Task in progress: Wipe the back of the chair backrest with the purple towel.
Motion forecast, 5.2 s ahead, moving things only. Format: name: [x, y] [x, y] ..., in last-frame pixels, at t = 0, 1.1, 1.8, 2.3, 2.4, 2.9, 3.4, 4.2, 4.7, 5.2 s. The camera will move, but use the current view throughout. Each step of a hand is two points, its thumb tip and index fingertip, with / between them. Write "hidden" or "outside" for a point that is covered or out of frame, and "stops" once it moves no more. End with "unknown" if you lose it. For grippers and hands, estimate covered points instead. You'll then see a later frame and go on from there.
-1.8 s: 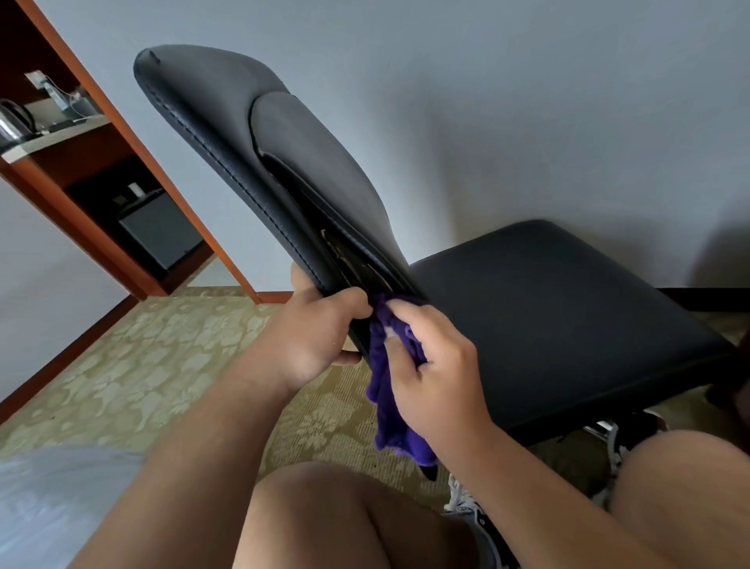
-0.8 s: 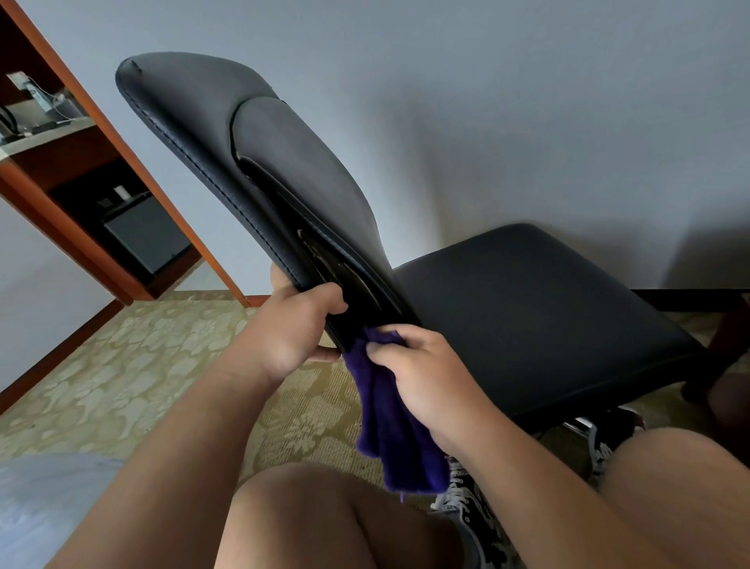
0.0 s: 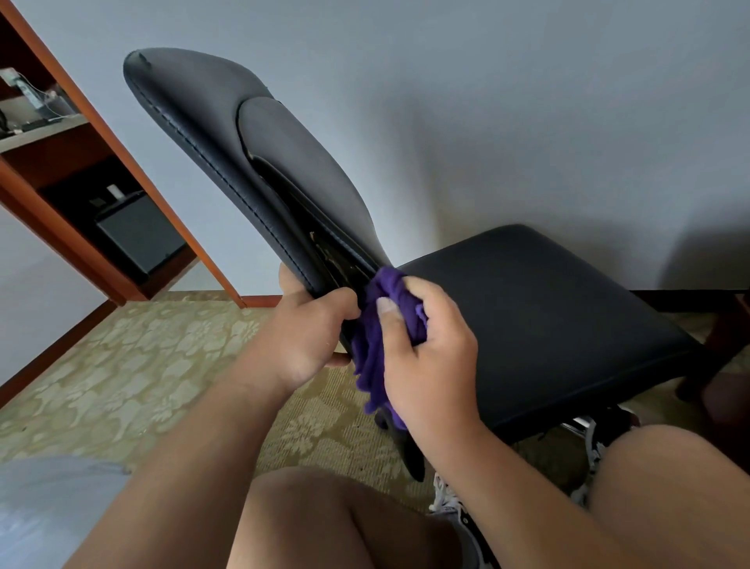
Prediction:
purple towel: [375, 346] [405, 382] [381, 360] [398, 394] [413, 419] [384, 363] [404, 443] [365, 402] [351, 348] [344, 366]
black leather swivel chair: [342, 244] [343, 248] [342, 250] [339, 253] [340, 255] [340, 257] [342, 258] [335, 251] [326, 243] [316, 247]
left hand: [352, 310]/[341, 289] [357, 303]/[337, 273] [350, 304]/[339, 279] [346, 306]/[337, 276] [346, 305]/[337, 275] [344, 299]/[330, 270] [342, 301]/[325, 267] [341, 302]/[326, 274] [276, 217]/[215, 157] [255, 188]/[166, 99]
right hand: [387, 303]/[391, 288] [419, 343]/[418, 338] [384, 305]/[384, 300] [409, 337]/[408, 335] [424, 366]/[423, 362] [392, 310]/[389, 312] [420, 400]/[418, 401] [381, 350]/[379, 343] [355, 311]/[358, 299] [335, 304]/[330, 274]

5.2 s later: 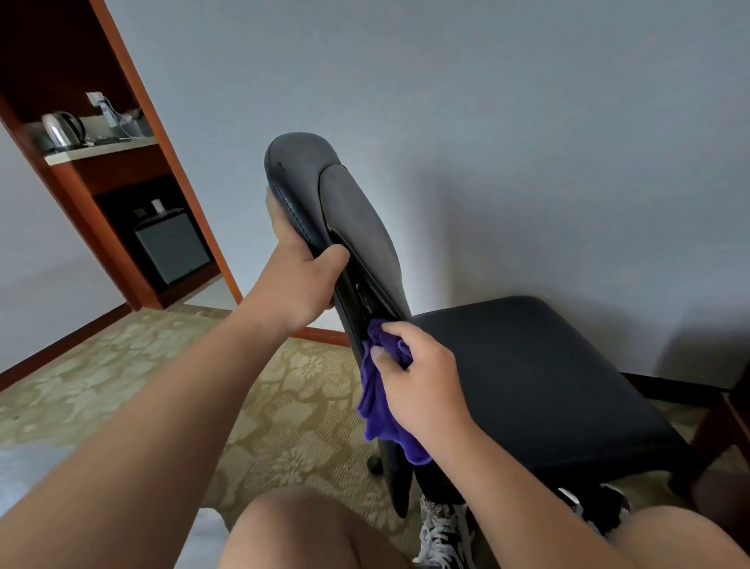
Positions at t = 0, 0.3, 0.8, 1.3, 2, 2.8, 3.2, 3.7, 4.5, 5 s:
purple towel: [377, 397] [361, 375] [351, 371] [356, 360] [341, 334] [364, 371] [359, 364] [348, 342] [365, 372] [401, 408]
black leather swivel chair: [373, 299] [360, 277] [351, 279] [357, 276] [352, 264] [353, 283] [352, 283] [348, 256] [353, 283] [353, 284]
left hand: [338, 251]/[289, 182] [335, 253]/[276, 181] [321, 250]/[264, 176] [305, 241]/[288, 198] [308, 244]/[285, 200] [316, 247]/[288, 194] [315, 246]/[288, 194] [314, 247]/[285, 202] [317, 250]/[286, 196] [316, 248]/[282, 193]
right hand: [378, 345]/[376, 321] [367, 306]/[354, 284] [359, 303]/[347, 288] [363, 323]/[357, 306] [349, 308]/[341, 283] [374, 336]/[370, 306] [370, 313]/[368, 299] [350, 281]/[349, 267] [378, 308]/[377, 303] [419, 370]/[424, 377]

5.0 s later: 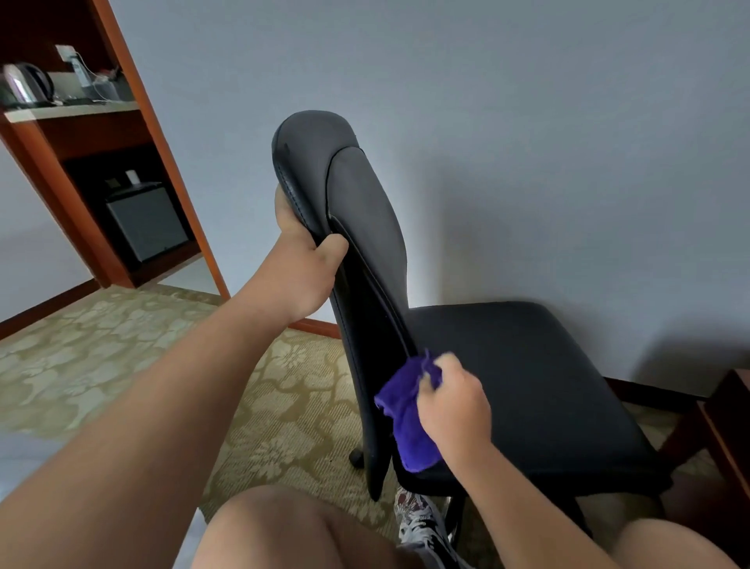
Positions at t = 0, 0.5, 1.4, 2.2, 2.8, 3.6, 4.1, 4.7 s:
purple towel: [407, 411] [385, 334] [411, 373] [389, 344] [365, 308] [365, 369] [356, 329] [345, 330]
black leather swivel chair: [370, 282] [371, 275] [369, 280] [368, 269] [380, 260] [378, 242] [365, 235] [365, 235]
left hand: [335, 241]/[300, 178] [342, 242]/[302, 179] [338, 237]/[295, 173] [340, 238]/[304, 179] [311, 177]/[265, 124] [301, 185]/[261, 127] [300, 193]/[266, 133] [309, 186]/[273, 137]
right hand: [426, 372]/[431, 380] [386, 309]/[392, 291] [400, 332]/[408, 309] [391, 300]/[394, 292] [379, 315]/[365, 296] [345, 289]/[337, 248] [353, 264]/[350, 267] [345, 260]/[341, 258]

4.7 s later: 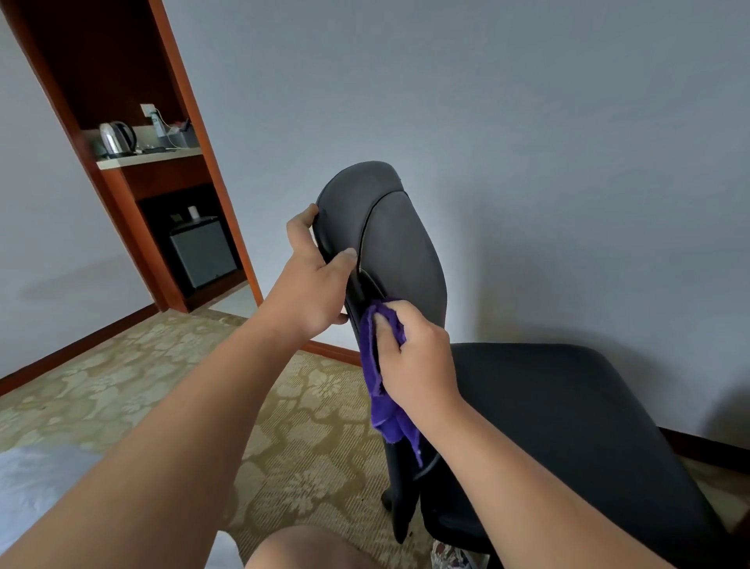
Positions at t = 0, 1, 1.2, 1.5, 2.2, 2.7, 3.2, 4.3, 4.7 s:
purple towel: [380, 381] [396, 395] [380, 378] [434, 421] [385, 322] [405, 334] [401, 329] [386, 313] [382, 294]
black leather swivel chair: [401, 291] [402, 305] [403, 270] [401, 319] [402, 252] [399, 223] [395, 223] [380, 216] [377, 319]
left hand: [350, 248]/[320, 204] [350, 238]/[324, 209] [350, 240]/[323, 208] [351, 240]/[323, 210] [345, 195]/[336, 193] [331, 207]/[333, 218] [327, 209]/[337, 216] [322, 204]/[334, 186] [317, 200]/[312, 178]
right hand: [382, 313]/[377, 310] [405, 329]/[396, 332] [383, 290]/[373, 289] [450, 342]/[449, 372] [384, 282]/[380, 265] [368, 248]/[359, 249] [359, 254]/[353, 248] [352, 250]/[341, 246] [347, 242]/[334, 240]

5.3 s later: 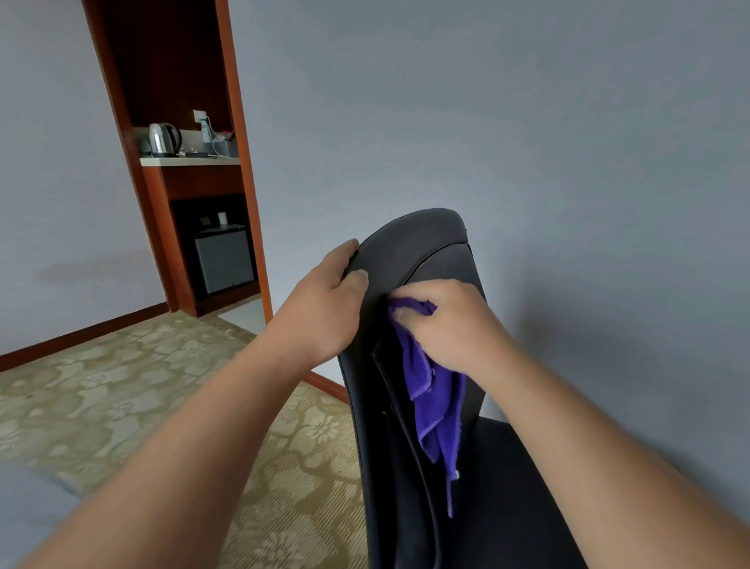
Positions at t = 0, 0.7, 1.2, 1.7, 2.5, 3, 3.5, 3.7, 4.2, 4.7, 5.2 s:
purple towel: [428, 385] [407, 429] [425, 374] [441, 341] [419, 384] [447, 314] [443, 325] [422, 350] [387, 401] [411, 399] [428, 360]
black leather swivel chair: [404, 405] [437, 310] [406, 393] [419, 357] [472, 320] [413, 336] [412, 351] [401, 369] [439, 303] [440, 287] [389, 364]
left hand: [357, 263]/[353, 231] [355, 262]/[351, 232] [353, 263]/[349, 232] [355, 258]/[353, 230] [403, 232]/[384, 224] [397, 231]/[383, 219] [398, 232]/[383, 228] [391, 234]/[387, 238] [395, 232]/[394, 232] [394, 231]/[389, 231] [396, 229]/[386, 231]
right hand: [393, 304]/[380, 292] [372, 345]/[360, 333] [395, 288]/[385, 281] [421, 269]/[411, 276] [384, 303]/[379, 294] [421, 246]/[418, 248] [419, 254]/[413, 260] [392, 282]/[385, 287] [373, 334]/[361, 322] [372, 337]/[351, 334] [431, 265]/[426, 265]

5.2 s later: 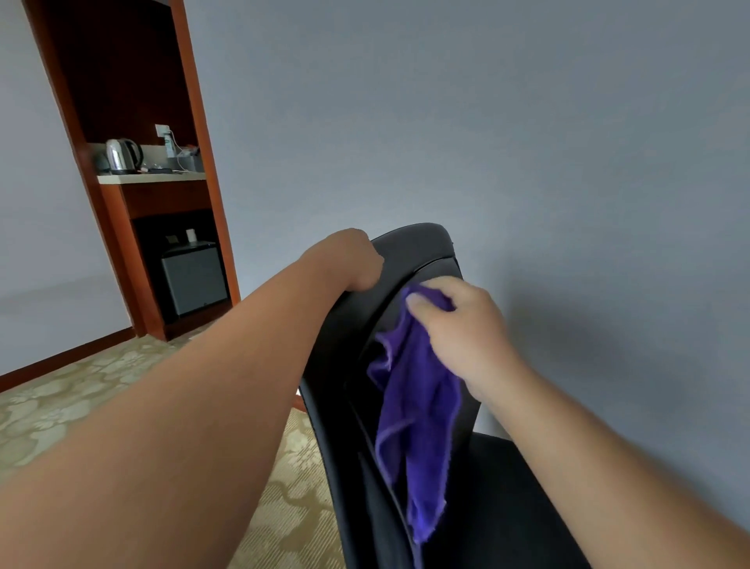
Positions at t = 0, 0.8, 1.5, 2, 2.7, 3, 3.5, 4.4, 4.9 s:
purple towel: [415, 399] [435, 323] [428, 339] [442, 314] [433, 320] [448, 308] [434, 340] [459, 308] [446, 314]
black leather swivel chair: [373, 399] [396, 375] [393, 376] [396, 367] [394, 366] [393, 363] [394, 364] [391, 356] [390, 357]
right hand: [412, 293]/[407, 293] [412, 254]/[410, 252] [404, 272]/[399, 273] [430, 252]/[426, 262] [413, 258]/[406, 263] [430, 249]/[425, 257] [414, 270]/[405, 263] [441, 252]/[433, 253] [423, 257]/[415, 256]

